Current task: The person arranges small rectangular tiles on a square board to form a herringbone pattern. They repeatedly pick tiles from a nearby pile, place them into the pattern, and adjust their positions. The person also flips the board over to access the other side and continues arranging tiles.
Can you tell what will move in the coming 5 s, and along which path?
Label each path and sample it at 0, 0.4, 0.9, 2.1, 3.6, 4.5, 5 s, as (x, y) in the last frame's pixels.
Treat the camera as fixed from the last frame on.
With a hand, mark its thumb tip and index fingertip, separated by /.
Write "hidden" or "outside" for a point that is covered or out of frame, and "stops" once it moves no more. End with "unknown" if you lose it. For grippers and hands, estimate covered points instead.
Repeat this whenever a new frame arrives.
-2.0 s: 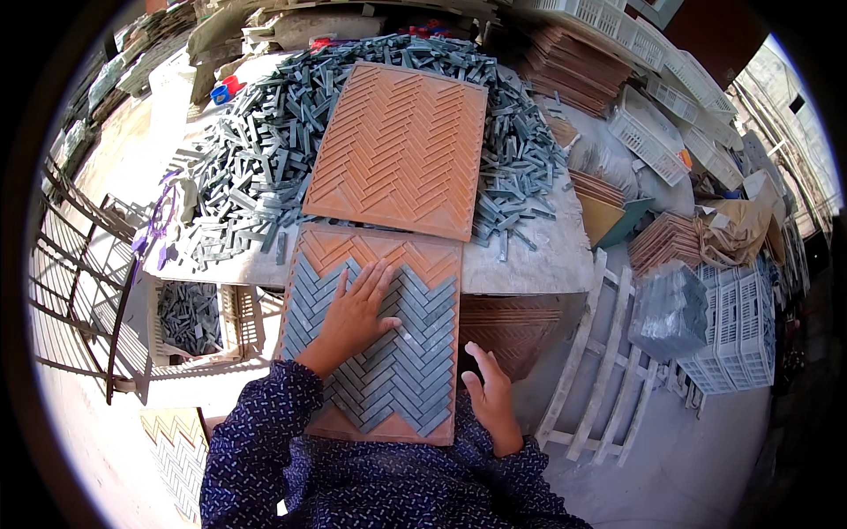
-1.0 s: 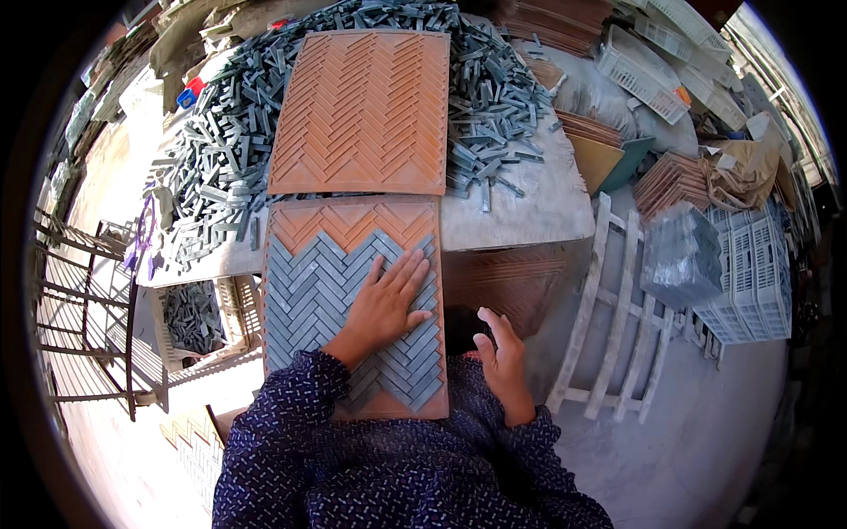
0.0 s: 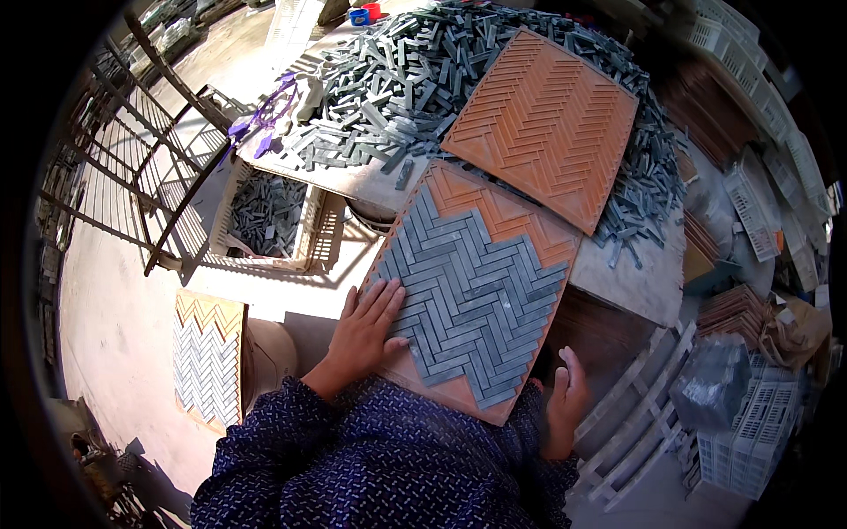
orange board filled with herringbone tiles: (466, 291) (466, 291) (447, 299) (334, 326) (213, 359) (186, 367) (196, 348)
left hand: (408, 341)/(401, 289) (419, 381)/(423, 329) (323, 360)/(332, 342) (272, 364)/(301, 349) (211, 414)/(231, 422) (257, 357)/(231, 338) (253, 368)/(228, 343)
right hand: (561, 366)/(566, 349) (550, 366)/(559, 347) (522, 368)/(515, 348) (451, 353)/(440, 326) (424, 326)/(421, 315) (426, 329)/(419, 318) (526, 241)/(506, 234)

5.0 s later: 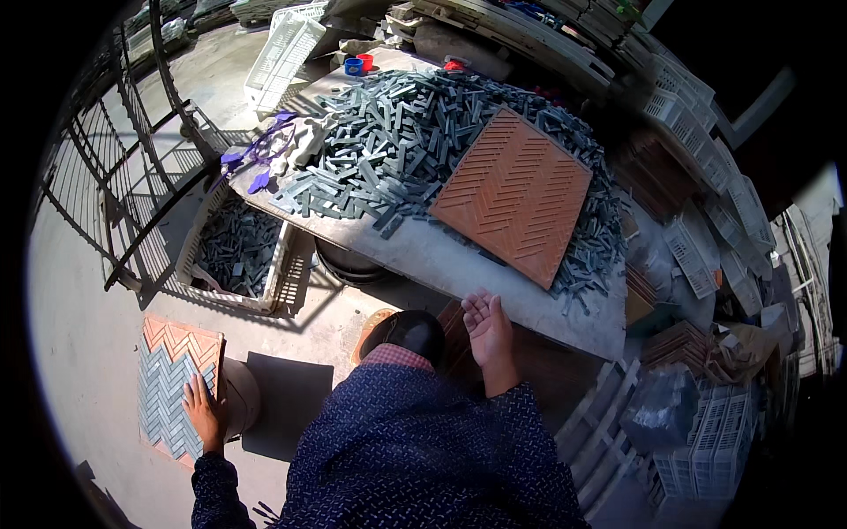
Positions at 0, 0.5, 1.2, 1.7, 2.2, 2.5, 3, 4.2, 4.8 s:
orange herringbone template board: (513, 194) (525, 189) (479, 371) (469, 346) (505, 323) stops
handful of gray tiles: hidden hidden hidden hidden (514, 242) (520, 246) (525, 225) (520, 225) (511, 224)
left hand: (221, 404)/(196, 375) (218, 376)/(196, 351) (388, 362)/(397, 334) (372, 330)/(373, 321) (499, 217)/(488, 193) (513, 227)/(510, 208) (511, 206)/(508, 186) (507, 200)/(507, 184) (508, 205)/(509, 191)
right hand: (497, 296)/(477, 289) (536, 247)/(526, 243) (480, 453)/(469, 435) (518, 404)/(525, 387) (546, 284)/(567, 268) (541, 267)/(551, 262) (566, 217)/(586, 223) (540, 209)/(555, 206) (526, 206)/(542, 204)

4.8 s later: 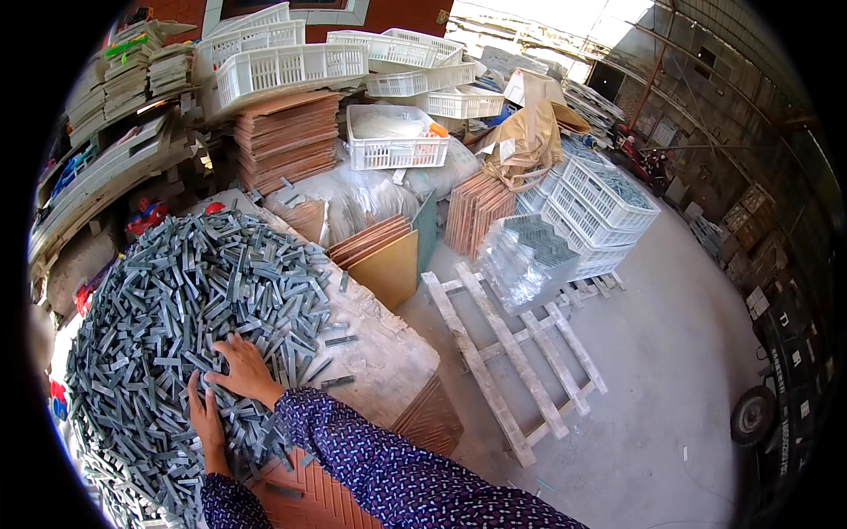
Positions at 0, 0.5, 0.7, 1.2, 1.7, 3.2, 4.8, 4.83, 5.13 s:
handful of gray tiles: (228, 397) (231, 410) (231, 438) (303, 521) (322, 522) outside stops
left hand: (207, 389)/(195, 372) (207, 411)/(203, 394) (214, 440)/(207, 416) outside/(280, 508) outside/(306, 517) outside outside outside outside
right hand: (212, 374)/(218, 346) (222, 410)/(222, 377) (222, 438)/(215, 411) (296, 528)/(276, 503) outside outside/(393, 525) (392, 525)/(385, 511) (391, 524)/(384, 509) (428, 516)/(420, 505)

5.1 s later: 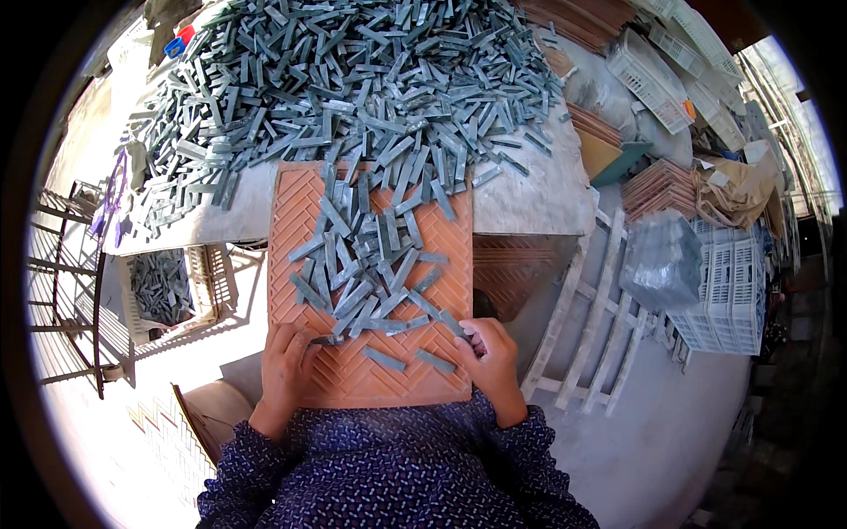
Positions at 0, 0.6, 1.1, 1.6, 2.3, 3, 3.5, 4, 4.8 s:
handful of gray tiles: (364, 268) (364, 268) (364, 268) (379, 253) (372, 270) stops
gray rectangular tile: (384, 358) (384, 358) (384, 358) (384, 358) (384, 358) (384, 358) (381, 377) (378, 377) (348, 372)
gray rectangular tile: (435, 361) (446, 337) (402, 355) (408, 355) (408, 355) (414, 355) (388, 372) (407, 354) (383, 367)
left hand: (316, 351)/(312, 334) (336, 369)/(334, 355) (343, 345)/(339, 311) (356, 264)/(365, 226) (380, 424)/(393, 413) (390, 411)/(398, 399) (381, 385)/(392, 371) (372, 377)/(386, 372) (344, 369)/(362, 363)
right hand: (456, 342)/(464, 325) (446, 348)/(459, 330) (415, 362)/(424, 332) (417, 219)/(405, 190) (432, 357)/(432, 343) (423, 374)/(424, 363) (403, 385)/(398, 380) (417, 373)/(410, 355) (408, 358)/(410, 345)

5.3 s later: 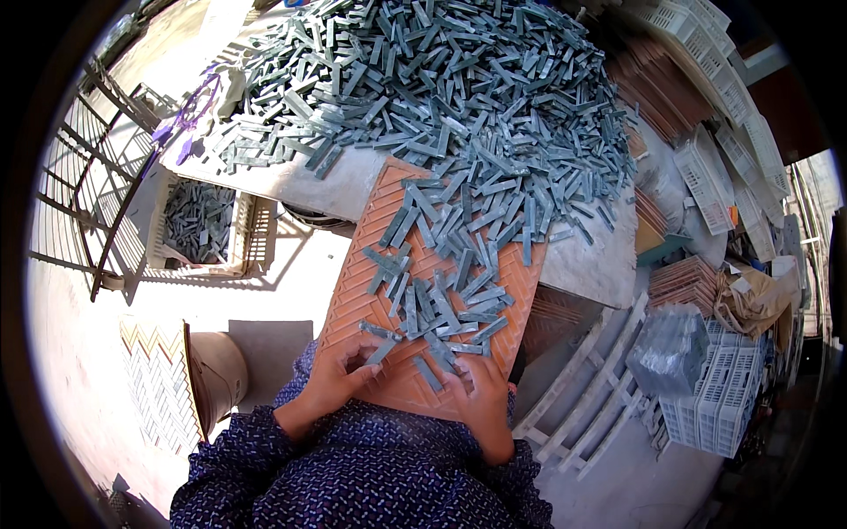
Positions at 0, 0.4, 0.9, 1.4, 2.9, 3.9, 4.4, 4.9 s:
handful of gray tiles: (434, 284) (434, 284) (444, 285) (450, 273) (441, 283) (446, 285) (450, 279) (445, 277)
left hand: (379, 370)/(385, 343) (358, 353)/(364, 332) (414, 327)/(442, 286) (424, 275)/(428, 223) (434, 259)/(443, 215) (450, 275)/(461, 225) (434, 306)/(447, 276) (406, 295)/(405, 251)
right hand: (447, 378)/(459, 362) (445, 354)/(457, 339) (465, 281)/(478, 249) (451, 211)/(461, 179) (437, 291)/(433, 261) (445, 280)/(456, 254) (458, 288)/(471, 277) (500, 343)/(495, 335)

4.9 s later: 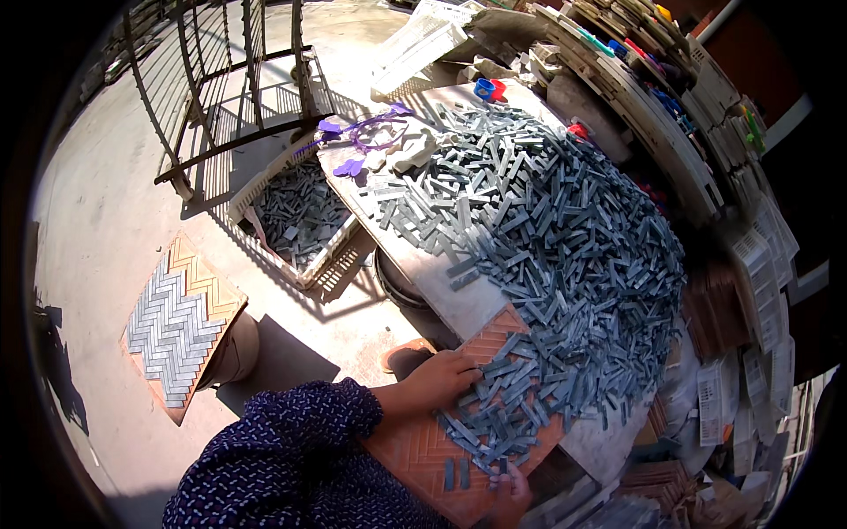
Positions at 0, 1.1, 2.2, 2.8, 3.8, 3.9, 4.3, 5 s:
left hand: (457, 406)/(479, 375) (471, 390)/(496, 365) (408, 398)/(416, 387) (438, 416)/(456, 401) (399, 408)/(412, 404) (397, 405)/(412, 400) (384, 401)/(400, 394) (432, 479)/(464, 478)
right hand: (511, 474)/(507, 466) (465, 457)/(484, 435) (469, 460)/(495, 441) (464, 451)/(485, 433) (491, 474)/(501, 467) (497, 465)/(507, 456) (510, 485)/(523, 478) (482, 491)/(493, 486)

